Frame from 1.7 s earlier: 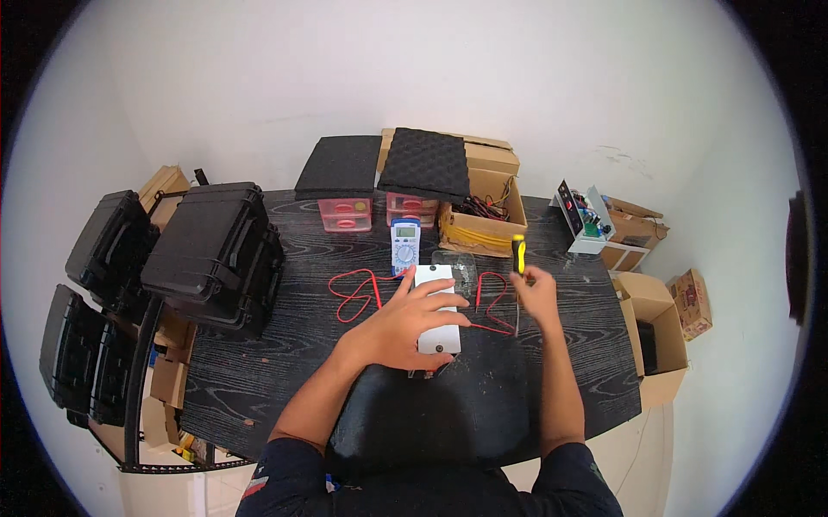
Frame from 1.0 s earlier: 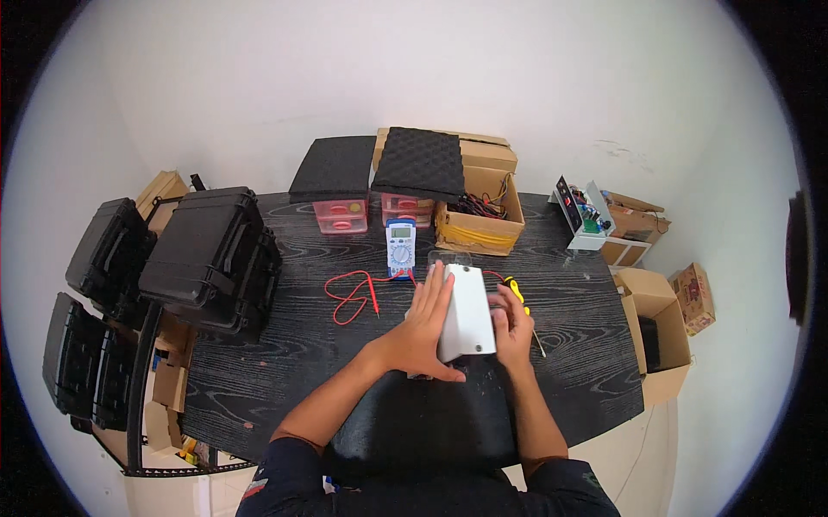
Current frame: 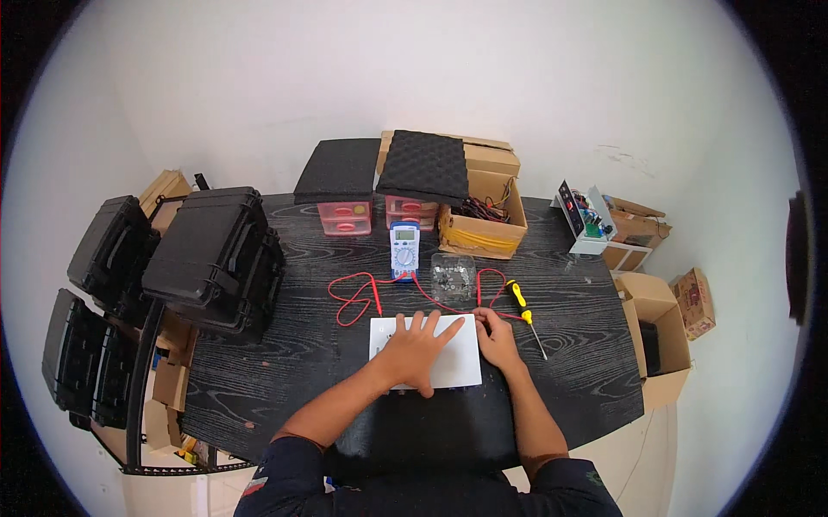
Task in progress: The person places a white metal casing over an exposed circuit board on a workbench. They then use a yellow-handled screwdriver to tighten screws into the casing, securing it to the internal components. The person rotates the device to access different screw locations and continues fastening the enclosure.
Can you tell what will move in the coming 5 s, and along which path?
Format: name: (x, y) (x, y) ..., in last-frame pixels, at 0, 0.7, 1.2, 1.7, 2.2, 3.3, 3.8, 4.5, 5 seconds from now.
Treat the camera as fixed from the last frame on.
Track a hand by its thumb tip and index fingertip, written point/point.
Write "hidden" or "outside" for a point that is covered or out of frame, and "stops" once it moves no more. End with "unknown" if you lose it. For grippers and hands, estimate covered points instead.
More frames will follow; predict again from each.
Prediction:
white metal device casing: (426, 352) (422, 354) (426, 319) (427, 324) stops
small dark screw: hidden hidden hidden hidden hidden hidden (456, 327) (438, 362) (441, 362)
left hand: (422, 389)/(461, 317) (432, 349)/(440, 284) (414, 352)/(437, 303) (440, 366)/(454, 330) (437, 364)/(452, 330) (432, 405)/(459, 337) (433, 404)/(453, 337) (431, 369)/(427, 266) (432, 373)/(440, 273)
right hand: (477, 321)/(476, 311) (415, 398)/(401, 331) (433, 378)/(442, 289) (433, 384)/(443, 278) (436, 380)/(443, 278) (465, 277)/(465, 272) (464, 326)/(463, 315) (449, 366)/(447, 356) (451, 364)/(450, 353)

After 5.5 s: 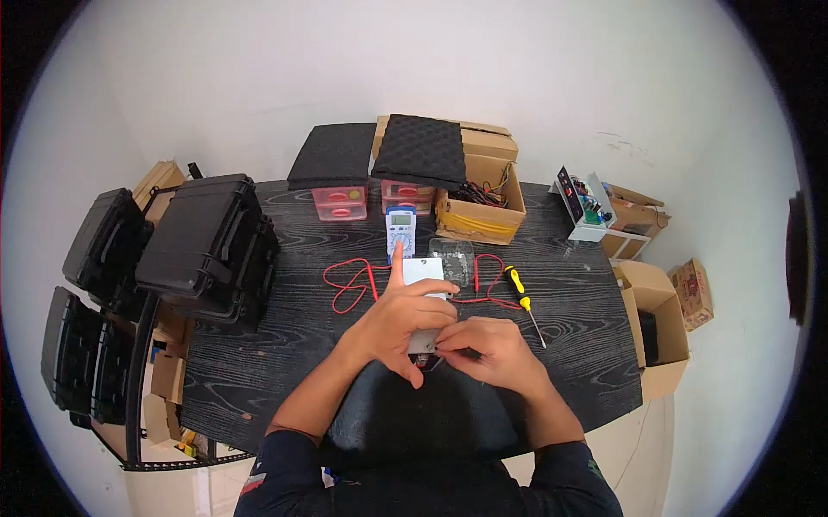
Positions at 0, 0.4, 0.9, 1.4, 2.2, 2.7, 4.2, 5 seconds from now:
left hand: (422, 399)/(447, 329) (405, 402)/(450, 325) (409, 401)/(453, 323) (417, 395)/(459, 319) (419, 389)/(457, 318) (422, 378)/(457, 319) (387, 227)/(441, 263) (399, 218)/(449, 262)
right hand: (444, 357)/(445, 346) (443, 356)/(442, 345) (447, 358)/(441, 348) (435, 357)/(442, 339) (443, 361)/(444, 345) (440, 354)/(445, 342) (441, 264)/(440, 261) (451, 230)/(446, 216)

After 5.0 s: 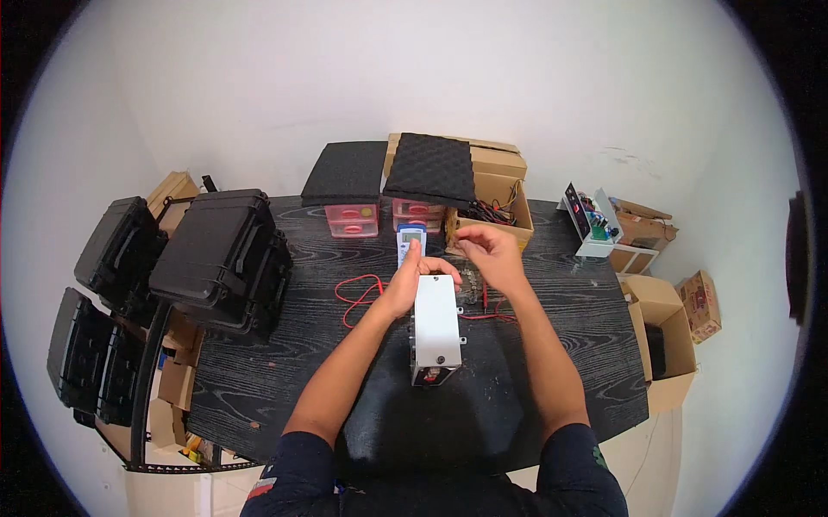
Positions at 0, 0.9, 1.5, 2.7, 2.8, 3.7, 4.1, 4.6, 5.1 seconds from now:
yellow and black screwdriver: (529, 314) (529, 314) (529, 314) (529, 314) (529, 314) (529, 314) (533, 315) (526, 216) (507, 210)
small dark screw: (457, 238) hidden hidden hidden hidden (451, 277) stops
left hand: (410, 236)/(457, 279) (411, 235)/(461, 268) (413, 236)/(464, 269) (415, 233)/(461, 276) (415, 233)/(462, 275) (448, 243)/(470, 283) (453, 255)/(465, 268) (464, 362)/(475, 341) (464, 357)/(476, 341)
right hand: (460, 248)/(455, 234) (441, 280)/(429, 263) (440, 283)/(435, 271) (442, 279)/(451, 269) (443, 281)/(451, 271) (488, 261)/(500, 258) (521, 299)/(529, 281) (521, 204)/(519, 165) (498, 192)/(493, 160)

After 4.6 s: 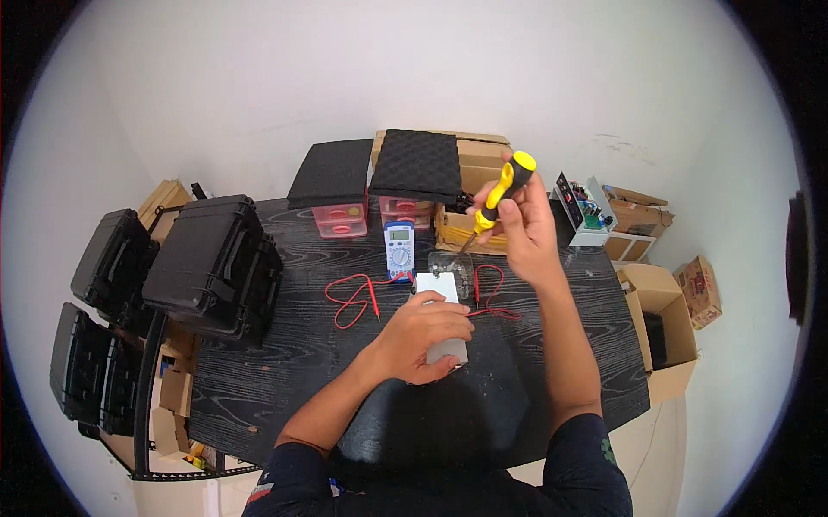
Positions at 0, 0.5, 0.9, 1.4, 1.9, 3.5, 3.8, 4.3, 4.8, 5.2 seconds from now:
yellow and black screwdriver: (489, 213) (461, 209) (442, 208) (416, 208) (417, 209) (443, 211) (442, 218) (431, 224) (433, 229) (422, 230)
left hand: (454, 360)/(465, 339) (453, 356)/(466, 338) (454, 356)/(467, 338) (453, 354)/(465, 338) (452, 356)/(466, 339) (453, 360)/(470, 337) (453, 360)/(468, 340) (454, 360)/(468, 340) (430, 309)/(440, 286) (425, 237)/(456, 279)
right hand: (504, 197)/(501, 156) (479, 186)/(474, 153) (442, 195)/(446, 169) (437, 199)/(424, 172) (452, 197)/(430, 170) (452, 209)/(446, 193) (446, 217)/(457, 201) (457, 213)/(469, 198) (471, 211)/(459, 194) (460, 212)/(462, 191)

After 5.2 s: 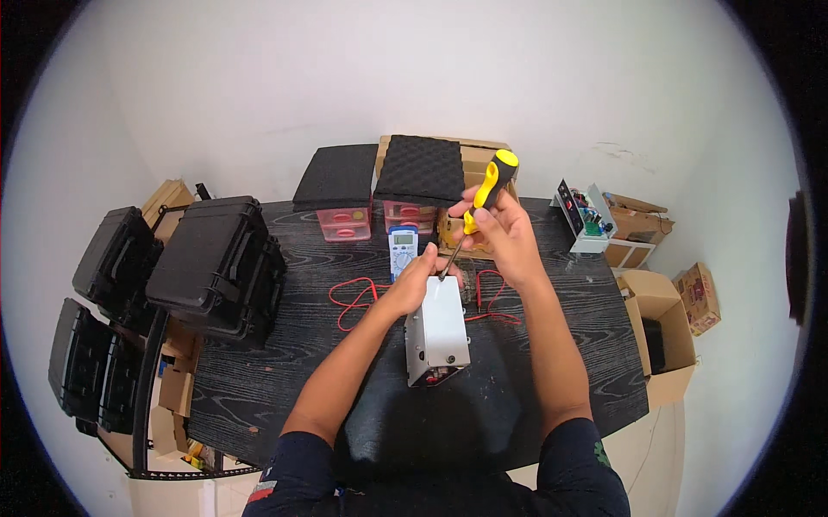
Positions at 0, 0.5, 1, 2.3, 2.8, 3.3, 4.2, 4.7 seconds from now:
yellow and black screwdriver: (475, 215) (475, 215) (488, 224) (475, 223) (478, 225) (478, 225) (519, 315) (520, 336)
left hand: (431, 241)/(459, 283) (423, 240)/(457, 283) (435, 352)/(453, 316) (452, 361)/(467, 339) stops
right hand: (467, 217)/(468, 197) (464, 227)/(474, 200) (471, 228)/(476, 202) (471, 231)/(469, 201) (468, 227)/(469, 204) (468, 219)/(467, 207) (525, 319)/(509, 283) (509, 358)/(509, 316)

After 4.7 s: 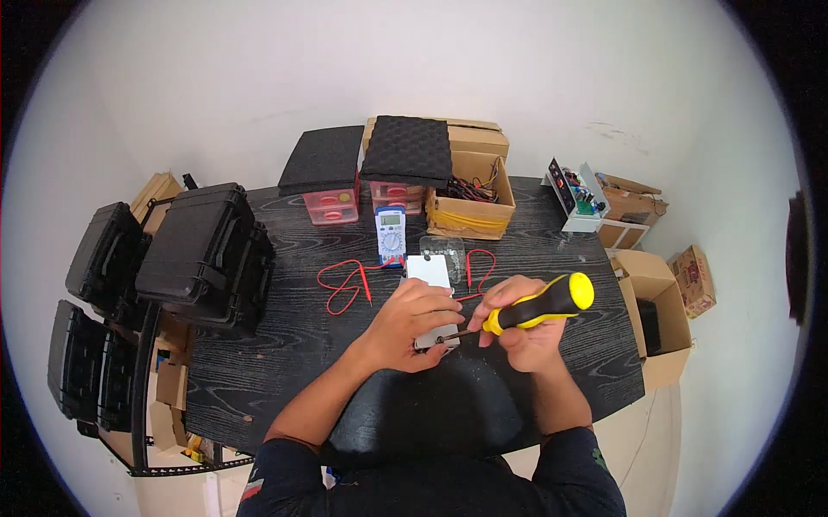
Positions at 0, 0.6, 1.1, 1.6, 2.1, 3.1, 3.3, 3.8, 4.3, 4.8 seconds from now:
white metal device casing: (431, 306) (431, 307) (431, 306) (430, 307) (430, 306) (432, 306) (431, 305) (431, 307) (422, 307) (386, 316)
yellow and black screwdriver: (507, 317) (491, 301) (503, 311) (496, 305) (497, 309) (508, 253) (496, 237) (475, 266) stops
left hand: (443, 346)/(459, 319) (444, 350)/(461, 318) (446, 347)/(462, 317) (445, 346)/(461, 316) (443, 346)/(460, 317) (443, 346)/(462, 317) (442, 344)/(460, 319) (445, 346)/(461, 319) (432, 348)/(453, 320) (379, 347)/(393, 313)
right hand: (496, 340)/(496, 296) (480, 327)/(497, 282) (487, 337)/(502, 284) (488, 331)/(495, 288) (483, 339)/(495, 297) (516, 249)/(507, 237) (494, 235)/(494, 239) (469, 260)/(487, 266) (471, 274)/(475, 272) (425, 325)/(420, 312)

